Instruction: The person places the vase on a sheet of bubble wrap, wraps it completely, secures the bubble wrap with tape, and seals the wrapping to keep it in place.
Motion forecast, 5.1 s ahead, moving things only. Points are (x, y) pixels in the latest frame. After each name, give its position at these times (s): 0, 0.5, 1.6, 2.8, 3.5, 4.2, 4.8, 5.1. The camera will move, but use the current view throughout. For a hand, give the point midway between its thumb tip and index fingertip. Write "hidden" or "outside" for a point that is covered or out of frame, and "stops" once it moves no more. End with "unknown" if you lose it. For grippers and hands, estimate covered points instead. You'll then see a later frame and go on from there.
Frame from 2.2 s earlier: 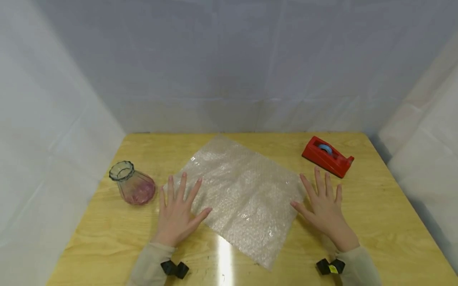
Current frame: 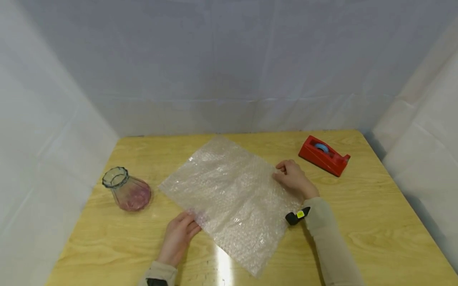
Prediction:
clear bubble wrap sheet: (232, 197) (232, 199) (244, 200) (241, 189) stops
left hand: (192, 209) (192, 210) (194, 185) (195, 173) (196, 175) (185, 174) (140, 186) (124, 190)
right hand: (268, 170) (268, 174) (283, 205) (279, 182) (280, 179) (282, 175) stops

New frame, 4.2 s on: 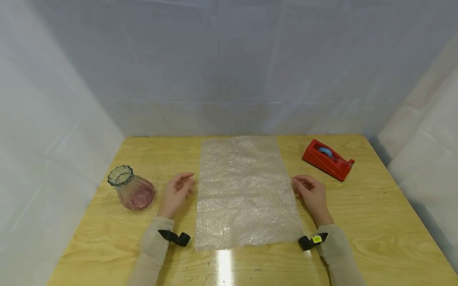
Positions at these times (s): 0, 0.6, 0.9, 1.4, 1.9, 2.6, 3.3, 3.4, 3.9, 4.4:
pink and blue glass vase: (132, 189) (132, 189) (132, 189) (132, 189) (132, 188) (142, 181) (195, 192) (204, 197) (232, 212) (249, 212)
left hand: (188, 176) (143, 186) (127, 190) (125, 184) (130, 182) (131, 173) (179, 189) (188, 195) (216, 209) (228, 213)
right hand: (285, 178) (288, 177) (288, 178) (287, 178) (286, 178) (284, 181) (247, 196) (243, 200) (243, 209) (258, 208)

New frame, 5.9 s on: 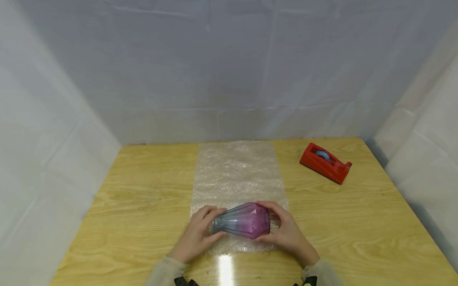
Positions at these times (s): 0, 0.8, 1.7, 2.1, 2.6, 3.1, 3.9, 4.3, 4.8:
clear bubble wrap sheet: (239, 193) (239, 193) (239, 193) (241, 193) (240, 193) (240, 191) (238, 186) (239, 184) (240, 182)
pink and blue glass vase: (242, 221) (243, 220) (241, 220) (241, 219) (241, 218) (243, 211) (244, 204) (243, 199) (242, 198)
left hand: (221, 220) (240, 252) (238, 238) (237, 235) (239, 223) (242, 215) (246, 216) (241, 211) (243, 204)
right hand: (250, 218) (250, 217) (247, 224) (245, 228) (244, 225) (247, 216) (247, 202) (246, 198) (245, 195)

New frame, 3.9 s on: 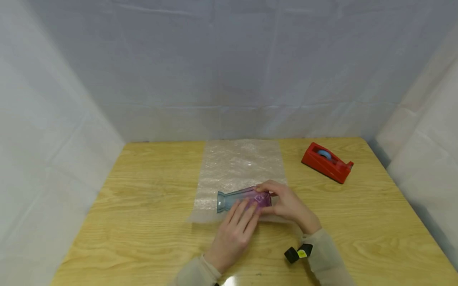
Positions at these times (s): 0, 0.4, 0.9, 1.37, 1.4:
left hand: (248, 213) (242, 208) (245, 201) (247, 194) (247, 194)
right hand: (249, 200) (248, 196) (247, 193) stops

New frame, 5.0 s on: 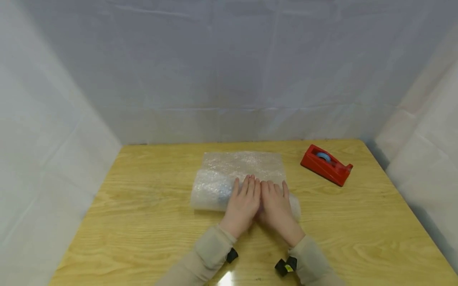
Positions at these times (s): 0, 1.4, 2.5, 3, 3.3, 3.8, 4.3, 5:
clear bubble wrap sheet: (243, 186) (243, 193) (241, 198) (240, 198) (241, 198) (242, 198) (243, 200) (245, 204)
pink and blue glass vase: (247, 197) (246, 206) (246, 211) (244, 211) (244, 211) (245, 211) (246, 213) (245, 215)
left hand: (249, 189) (249, 201) (249, 210) (248, 209) (248, 207) (248, 207) (247, 209) (245, 214)
right hand: (250, 195) (250, 203) (250, 208) (250, 205) (251, 203) (250, 205) (251, 207) (247, 211)

